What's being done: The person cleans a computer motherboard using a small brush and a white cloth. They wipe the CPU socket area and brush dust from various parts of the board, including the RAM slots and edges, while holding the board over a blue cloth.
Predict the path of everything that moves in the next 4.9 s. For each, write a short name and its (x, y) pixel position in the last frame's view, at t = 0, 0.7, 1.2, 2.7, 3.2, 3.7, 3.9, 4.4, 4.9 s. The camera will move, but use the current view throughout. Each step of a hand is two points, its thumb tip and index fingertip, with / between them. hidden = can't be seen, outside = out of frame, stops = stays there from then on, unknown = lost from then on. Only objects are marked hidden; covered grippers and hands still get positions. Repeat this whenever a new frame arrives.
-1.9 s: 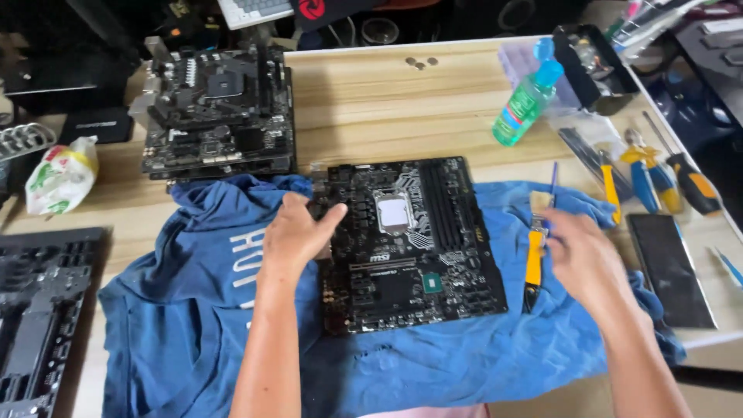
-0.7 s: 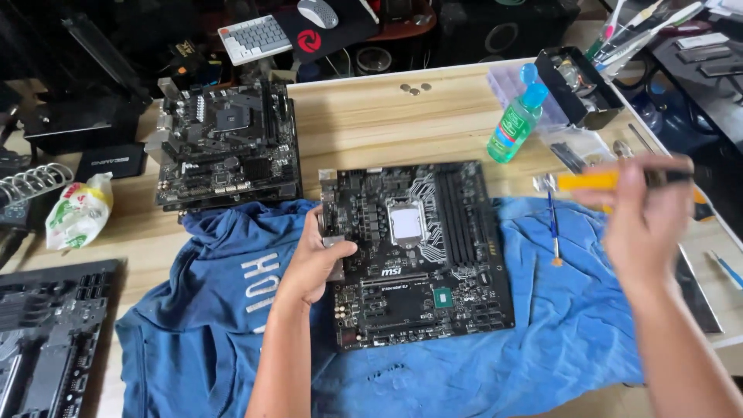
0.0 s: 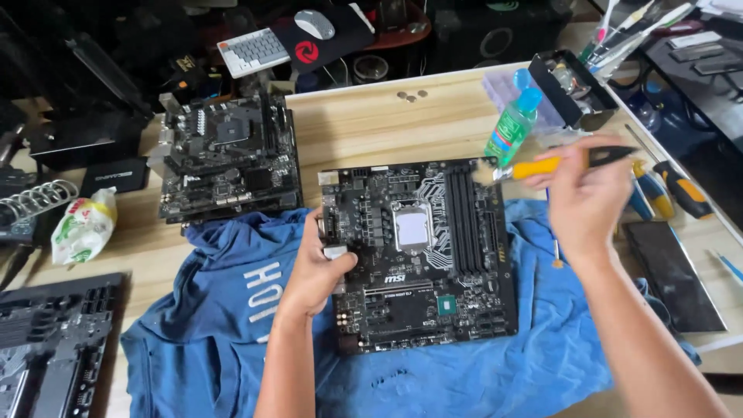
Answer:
black MSI motherboard: (418, 255) (419, 252) (420, 252) (419, 252) (422, 249) (420, 230) (397, 189) (380, 188) (377, 189)
wide brush with yellow handle: (548, 166) (555, 187) (575, 178) (438, 143) (332, 142) (487, 140) (469, 205) (464, 285) (436, 284)
thin blue paintbrush: (554, 232) (554, 232) (554, 232) (554, 232) (554, 232) (554, 232) (554, 232) (554, 232) (572, 238)
left hand: (353, 254)/(328, 205) (355, 251)/(330, 202) (354, 253)/(337, 204) (354, 247)/(333, 198) (355, 248)/(337, 196) (347, 238)/(321, 184) (334, 216)/(290, 154) (331, 222)/(284, 168) (327, 221)/(280, 173)
right hand: (569, 145)/(552, 155) (576, 171)/(547, 200) (606, 156)/(606, 157) (447, 113)/(452, 116) (355, 108)/(362, 104) (568, 69)/(562, 67) (551, 114)/(551, 124) (487, 271)/(493, 255) (564, 215)/(567, 217)

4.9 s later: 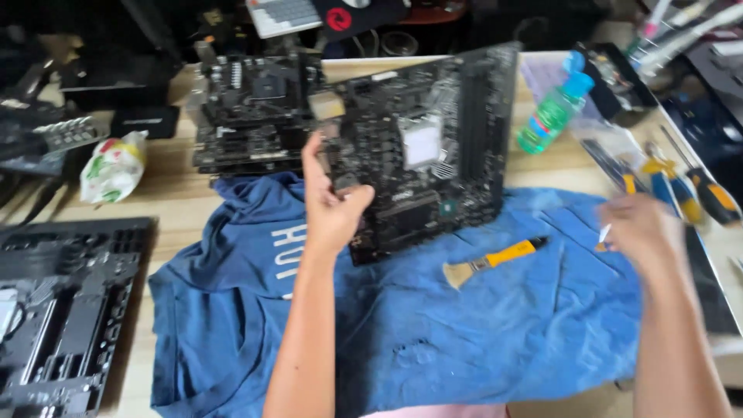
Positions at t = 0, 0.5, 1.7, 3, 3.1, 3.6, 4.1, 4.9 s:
thin blue paintbrush: (606, 230) (420, 194) (401, 191) (439, 137) (443, 133) (442, 140) (414, 122) (379, 59)
right hand: (596, 208)/(597, 211) (408, 157)/(416, 167) (402, 146)/(411, 165) (402, 125)/(411, 134) (407, 122)/(414, 132) (409, 129)/(418, 142) (395, 126)/(409, 132) (377, 91)/(382, 81)

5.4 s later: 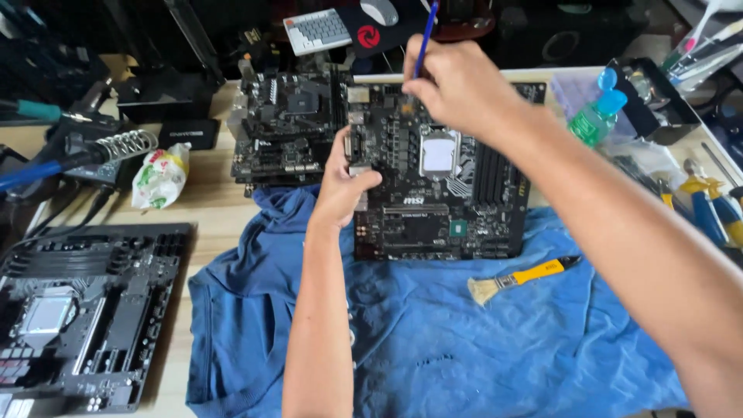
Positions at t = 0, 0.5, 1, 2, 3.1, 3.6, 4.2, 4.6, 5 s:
thin blue paintbrush: (424, 46) (427, 66) (438, 66) (425, 76) (547, 132) (511, 130) (552, 110) (533, 83) (506, 79)
right hand: (404, 85)/(410, 84) (404, 103)/(412, 103) (413, 95)/(419, 100) (412, 114)/(421, 116) (500, 126)/(503, 130) (465, 123)/(470, 129) (502, 101)/(508, 108) (475, 81)/(490, 86) (453, 81)/(466, 94)

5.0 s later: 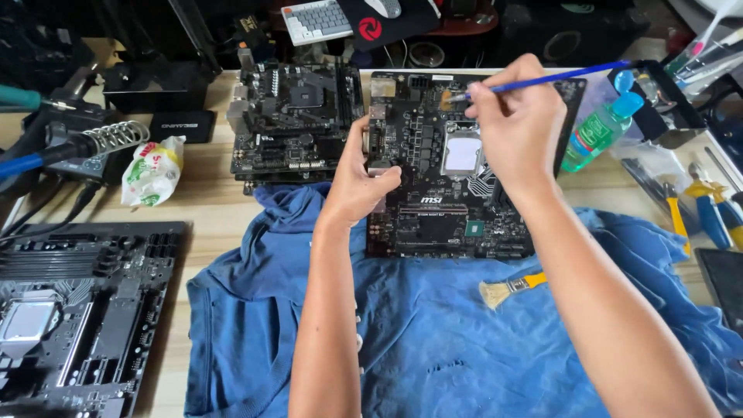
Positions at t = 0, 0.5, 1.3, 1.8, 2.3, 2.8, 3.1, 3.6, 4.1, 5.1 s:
thin blue paintbrush: (534, 81) (581, 46) (518, 34) (505, 32) (593, 36) (577, 79) (542, 106) (539, 89) (520, 150) (535, 215)
right hand: (476, 81)/(491, 95) (531, 42)/(551, 45) (469, 57)/(484, 57) (475, 54)/(485, 52) (531, 45)/(543, 52) (528, 86)/(529, 97) (526, 104)/(528, 105) (515, 121)/(520, 116) (502, 171)/(501, 168) (499, 199)/(503, 206)

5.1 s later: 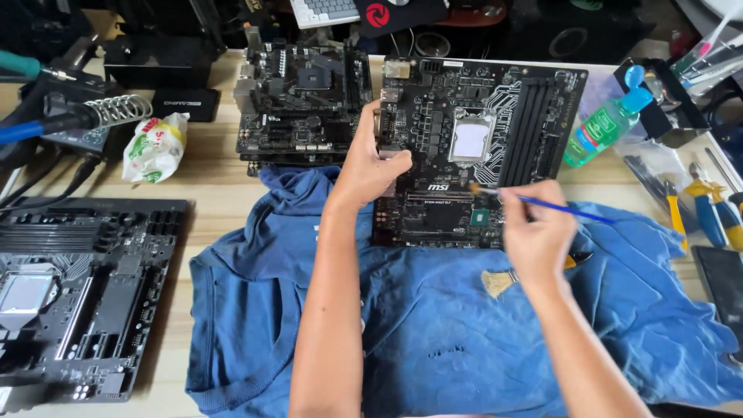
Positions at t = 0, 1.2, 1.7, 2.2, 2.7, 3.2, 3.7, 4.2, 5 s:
black MSI motherboard: (471, 159) (473, 158) (476, 159) (476, 159) (474, 160) (477, 159) (474, 159) (472, 158) (488, 145)
thin blue paintbrush: (543, 204) (476, 201) (507, 200) (484, 194) (495, 187) (478, 116) (456, 152) (591, 151) (654, 196)
left hand: (404, 153)/(398, 100) (404, 128)/(398, 103) (411, 133)/(402, 99) (397, 114)/(401, 106) (396, 115)/(403, 108) (369, 109)/(397, 98) (370, 110)/(392, 95) (381, 113)/(392, 102) (379, 73)/(383, 57)
right hand: (508, 187)/(511, 195) (438, 177)/(437, 188) (475, 183)/(472, 193) (447, 185)/(449, 190) (460, 184)/(464, 188) (435, 98)/(437, 114) (417, 135)/(414, 145) (575, 137)/(574, 146) (596, 210)/(583, 216)

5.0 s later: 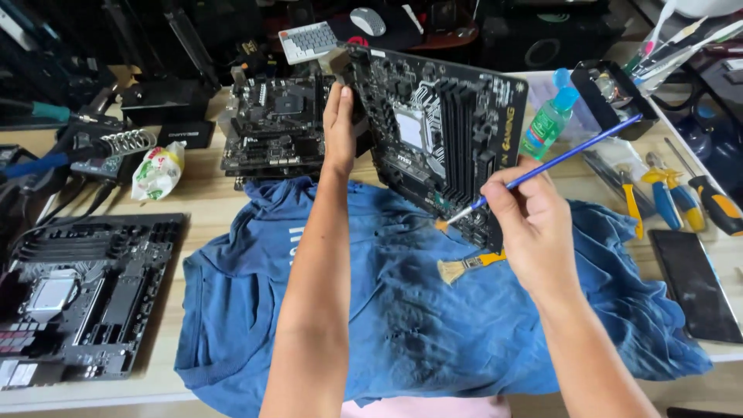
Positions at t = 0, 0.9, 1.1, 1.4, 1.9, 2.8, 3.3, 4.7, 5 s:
black MSI motherboard: (427, 145) (429, 157) (430, 155) (438, 153) stops
thin blue paintbrush: (537, 171) (611, 221) (627, 156) (624, 133) (629, 116) (555, 67) (527, 79) (636, 191) (579, 274)
left hand: (342, 95)/(347, 82) (346, 87)/(350, 99) (347, 87)/(354, 94) (357, 83)/(361, 92) (354, 84)/(359, 93) (367, 40)/(361, 57) (369, 41)/(363, 47) (376, 36)/(361, 54) (380, 33)/(371, 50)
right hand: (495, 186)/(489, 193) (536, 212)/(538, 215) (548, 139)/(548, 147) (539, 131)/(540, 137) (549, 126)/(548, 141) (521, 61)/(518, 82) (497, 108)/(506, 120) (612, 178)/(587, 191) (539, 228)/(553, 234)

